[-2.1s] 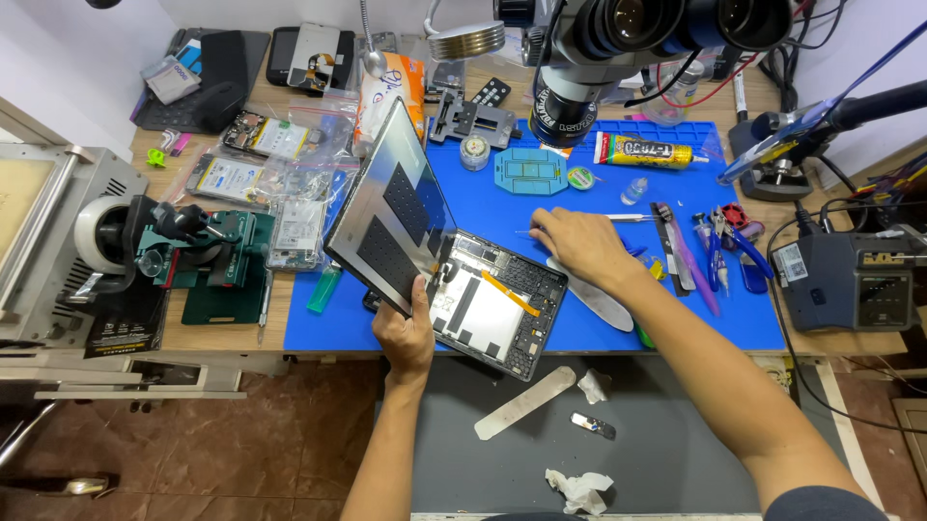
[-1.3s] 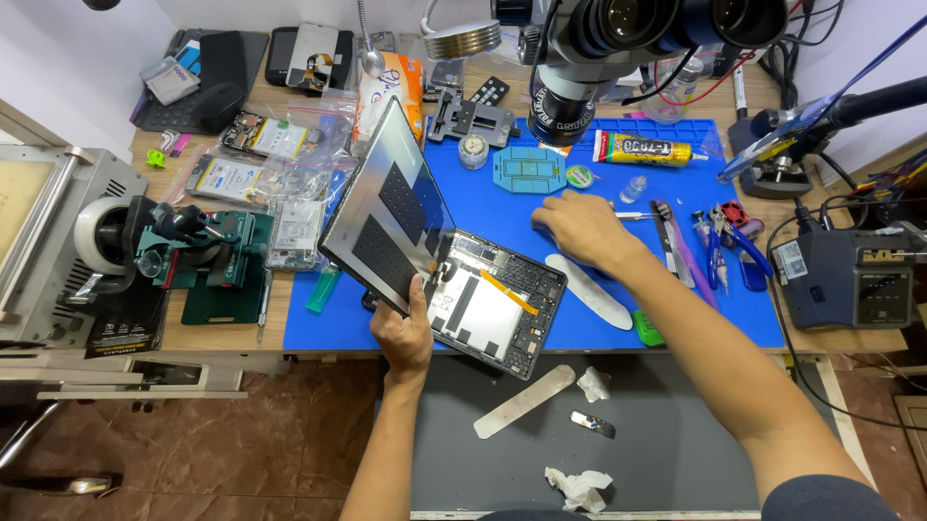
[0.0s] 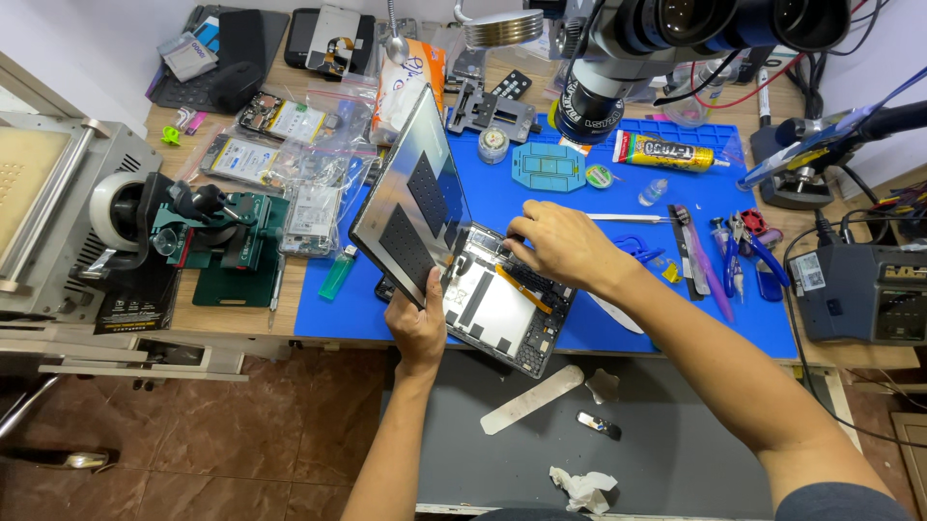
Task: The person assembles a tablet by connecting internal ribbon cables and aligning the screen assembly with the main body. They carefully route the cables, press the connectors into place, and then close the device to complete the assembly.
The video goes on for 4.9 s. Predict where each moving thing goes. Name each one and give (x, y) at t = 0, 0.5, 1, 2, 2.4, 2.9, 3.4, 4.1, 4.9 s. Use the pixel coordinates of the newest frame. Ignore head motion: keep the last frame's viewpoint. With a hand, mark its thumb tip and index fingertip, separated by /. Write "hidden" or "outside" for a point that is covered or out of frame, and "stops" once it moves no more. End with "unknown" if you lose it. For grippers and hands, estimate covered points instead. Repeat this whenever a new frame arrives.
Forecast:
small gray precision screwdriver: (521, 242) (507, 245) (499, 240) (489, 230) (486, 231) (501, 228) (552, 222) (565, 227) (576, 213)
right hand: (512, 251)/(516, 245) (514, 262)/(512, 249) (500, 255)/(512, 246) (491, 262)/(506, 242) (503, 252)/(496, 240) (502, 247)/(514, 238) (542, 231)/(553, 225) (562, 230)/(564, 226) (570, 225)/(561, 218)

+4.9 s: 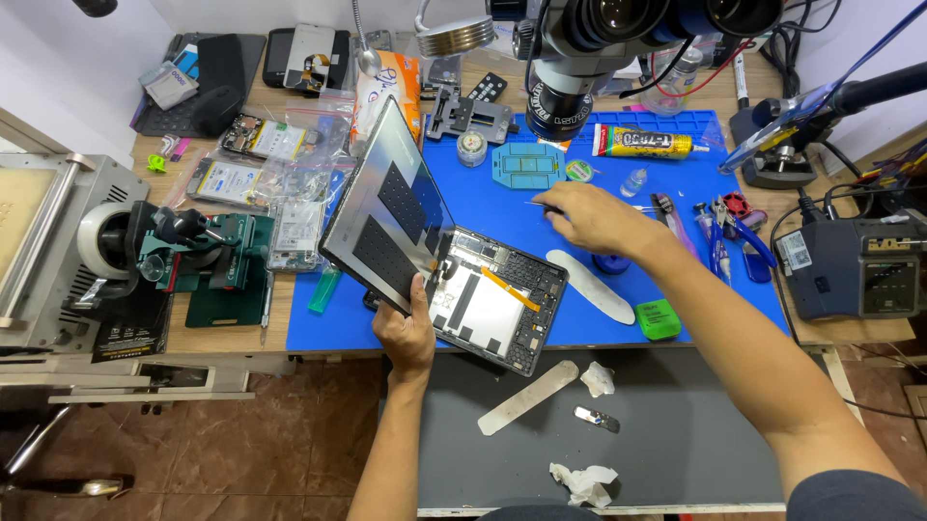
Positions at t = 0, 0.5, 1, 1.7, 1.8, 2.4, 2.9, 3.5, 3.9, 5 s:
small gray precision screwdriver: (555, 208) (515, 238) (511, 246) (505, 247) (505, 247) (504, 245) (491, 250) (483, 242) (490, 244) (515, 235)
right hand: (549, 221)/(540, 215) (508, 251)/(509, 241) (505, 254)/(510, 248) (505, 262)/(510, 248) (506, 260)/(510, 247) (503, 262)/(509, 249) (492, 260)/(513, 259) (494, 262)/(497, 248) (489, 264)/(509, 249) (519, 256)/(518, 237)

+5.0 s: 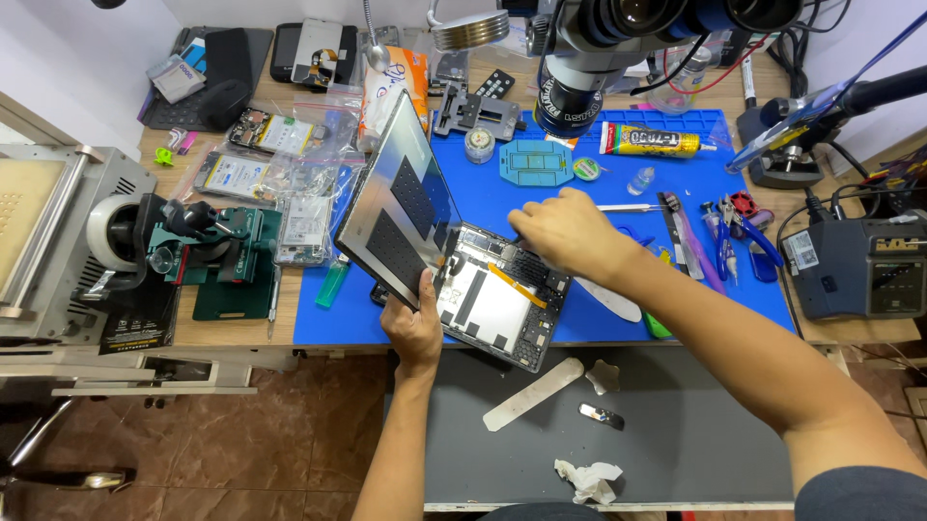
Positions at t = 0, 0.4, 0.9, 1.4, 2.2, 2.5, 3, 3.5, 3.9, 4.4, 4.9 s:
small gray precision screwdriver: (524, 232) (571, 221) (561, 220) (569, 210) (598, 275) stops
right hand: (527, 253)/(526, 234) (566, 227)/(572, 224) (557, 226)/(561, 226) (560, 215)/(563, 221) (499, 266)/(504, 265) (477, 264)/(479, 257) (479, 250)/(478, 251) (500, 273)/(496, 261) (502, 273)/(493, 259) (496, 276)/(490, 261) (493, 270)/(488, 260)

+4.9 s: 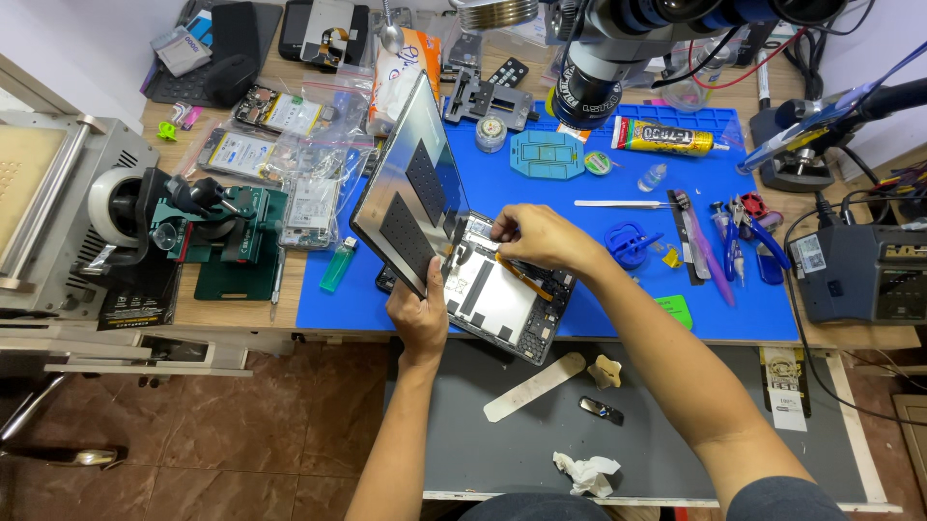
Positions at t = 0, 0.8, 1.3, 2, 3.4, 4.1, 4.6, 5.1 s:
small silver connector bracket: (491, 232) (498, 238) (532, 200) hidden hidden hidden hidden hidden
right hand: (504, 259)/(499, 249) (505, 252)/(501, 247) (534, 201)/(534, 208) (479, 207)/(480, 226) (491, 204)/(487, 218) (477, 204)/(473, 219) stops

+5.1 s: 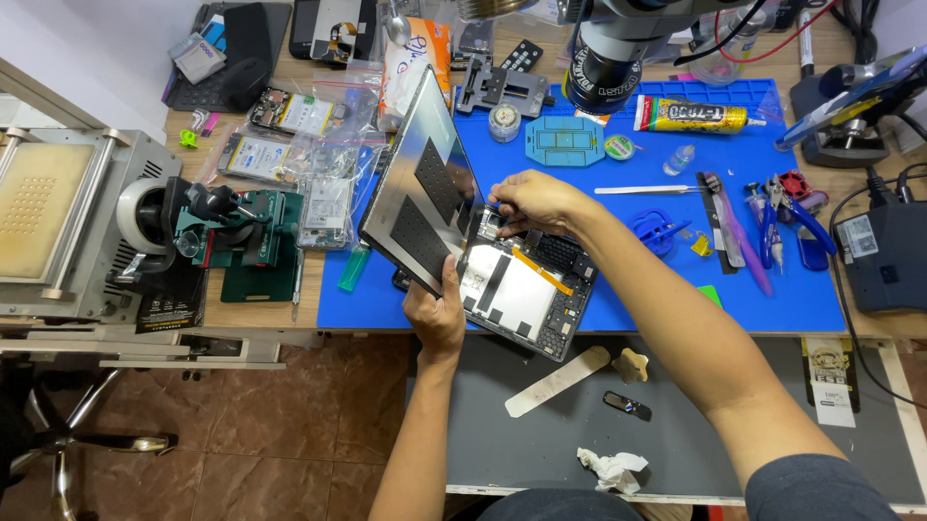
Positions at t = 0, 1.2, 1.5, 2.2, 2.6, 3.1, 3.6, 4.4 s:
tablet screen panel with orange ribbon cable: (422, 182) (479, 238) (510, 260) (529, 266) (533, 263) (539, 259) (544, 250) (508, 219)
left hand: (451, 265)/(443, 263) (468, 290)/(470, 272) (492, 307)/(496, 294) (514, 322)/(519, 317) (508, 332)/(454, 310) (554, 320)/(544, 286) (568, 344)/(581, 339) (525, 313)/(520, 294)
right hand: (492, 199)/(490, 212) (584, 293)/(561, 267) (595, 294)/(569, 289) (625, 309)/(602, 301) (626, 315)/(604, 295) (628, 319)/(609, 299) (632, 312)/(610, 303) (583, 274)/(563, 263)

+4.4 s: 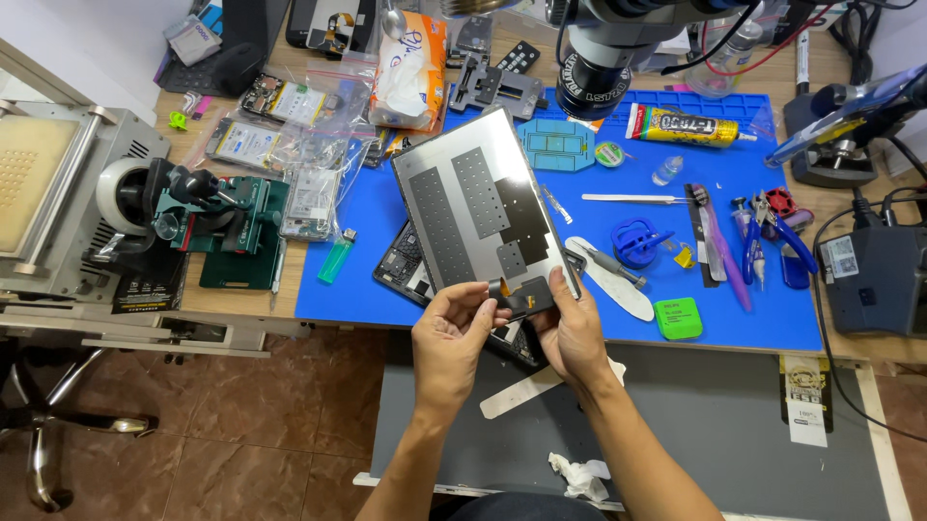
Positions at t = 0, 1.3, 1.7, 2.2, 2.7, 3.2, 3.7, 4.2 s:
tablet screen panel with orange ribbon cable: (484, 217) (472, 227) (476, 233) (471, 248) (450, 254) (423, 240) (382, 223) (376, 219)
left hand: (493, 312)/(490, 292) (489, 292)/(491, 282) (482, 290)/(491, 285) (395, 275)/(357, 248) (415, 277)/(414, 259) (392, 263)/(385, 244) (379, 262)/(360, 234) (373, 263)/(357, 236)
right hand: (556, 277)/(538, 264) (551, 275)/(529, 267) (560, 285)/(537, 278) (570, 285)/(542, 281) (570, 270)/(517, 267) (493, 317)/(483, 312) (478, 309)/(481, 310) (483, 302)/(481, 305)

